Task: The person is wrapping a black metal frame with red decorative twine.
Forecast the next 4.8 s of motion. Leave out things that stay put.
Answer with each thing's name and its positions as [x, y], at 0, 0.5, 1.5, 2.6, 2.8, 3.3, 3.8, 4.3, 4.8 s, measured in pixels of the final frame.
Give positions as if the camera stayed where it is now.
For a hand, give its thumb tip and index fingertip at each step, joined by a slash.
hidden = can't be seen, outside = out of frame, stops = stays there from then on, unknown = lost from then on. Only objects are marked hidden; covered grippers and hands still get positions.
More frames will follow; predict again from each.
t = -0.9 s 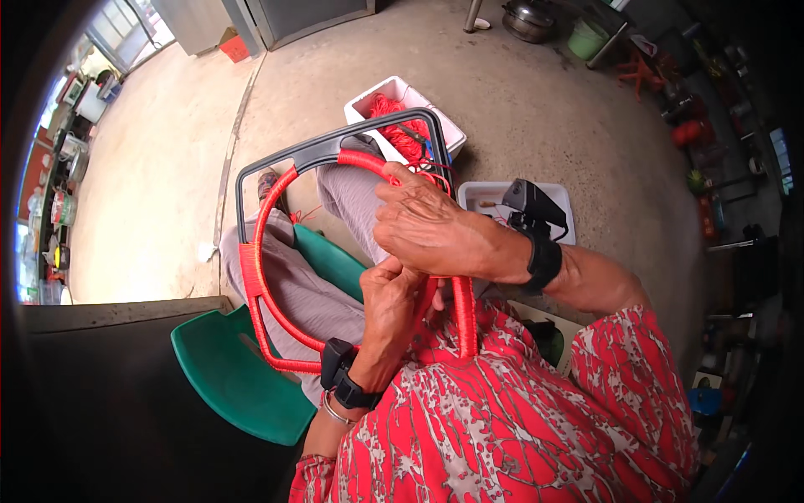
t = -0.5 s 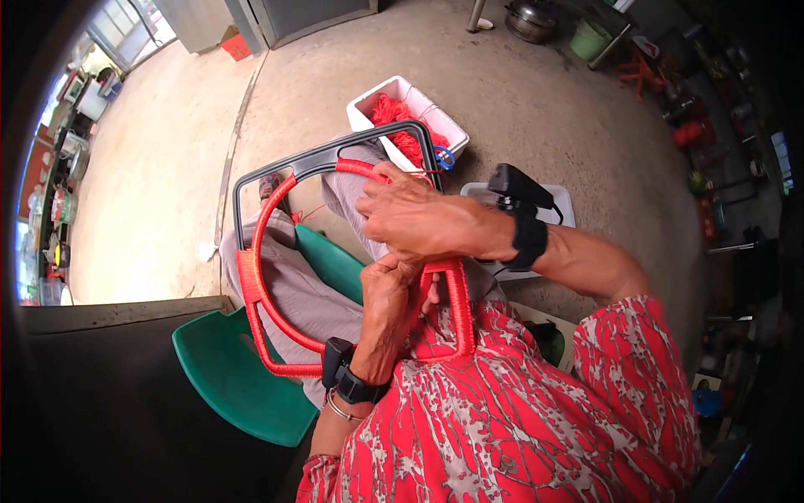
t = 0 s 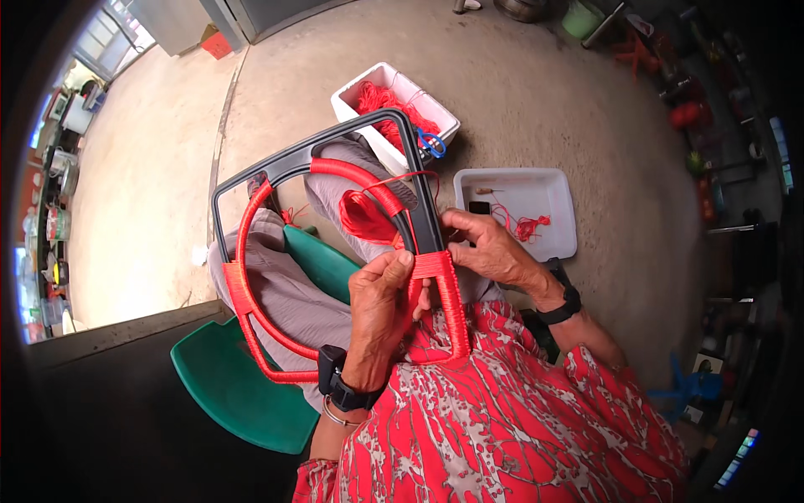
bundle of red twine: [371, 219] [450, 228] [531, 240] [493, 308] [502, 285] [393, 209] [380, 235] [393, 234] [371, 237]
right hand: [438, 250]/[431, 229] [464, 231]/[461, 215] [523, 225]/[514, 217] [473, 314]/[489, 315] [498, 252]/[492, 262] [414, 168]/[389, 172] [427, 169]/[395, 180] [469, 282]/[463, 278] [378, 252]/[366, 222]

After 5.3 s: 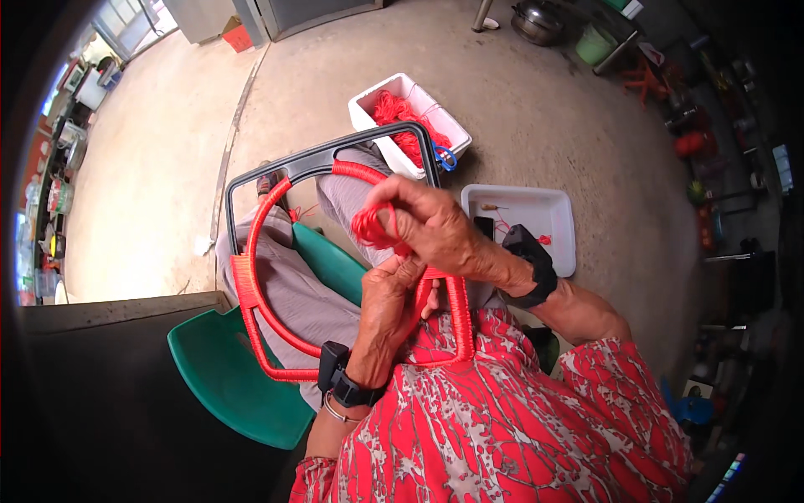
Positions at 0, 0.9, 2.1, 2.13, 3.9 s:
black metal frame partly wrapped in red twine: [344, 250] [339, 248] [345, 248] [345, 247] [341, 229]
bundle of red twine: [379, 228] [590, 287] [523, 282] [524, 283] [535, 139]
left hand: [418, 258]/[428, 261] [412, 257]/[423, 262] [411, 258]/[421, 270] [411, 258]/[420, 270] [406, 268]/[414, 276]
right hand: [384, 218]/[374, 209] [589, 262]/[584, 267] [531, 246]/[528, 262] [531, 248]/[526, 263] [550, 143]/[531, 130]

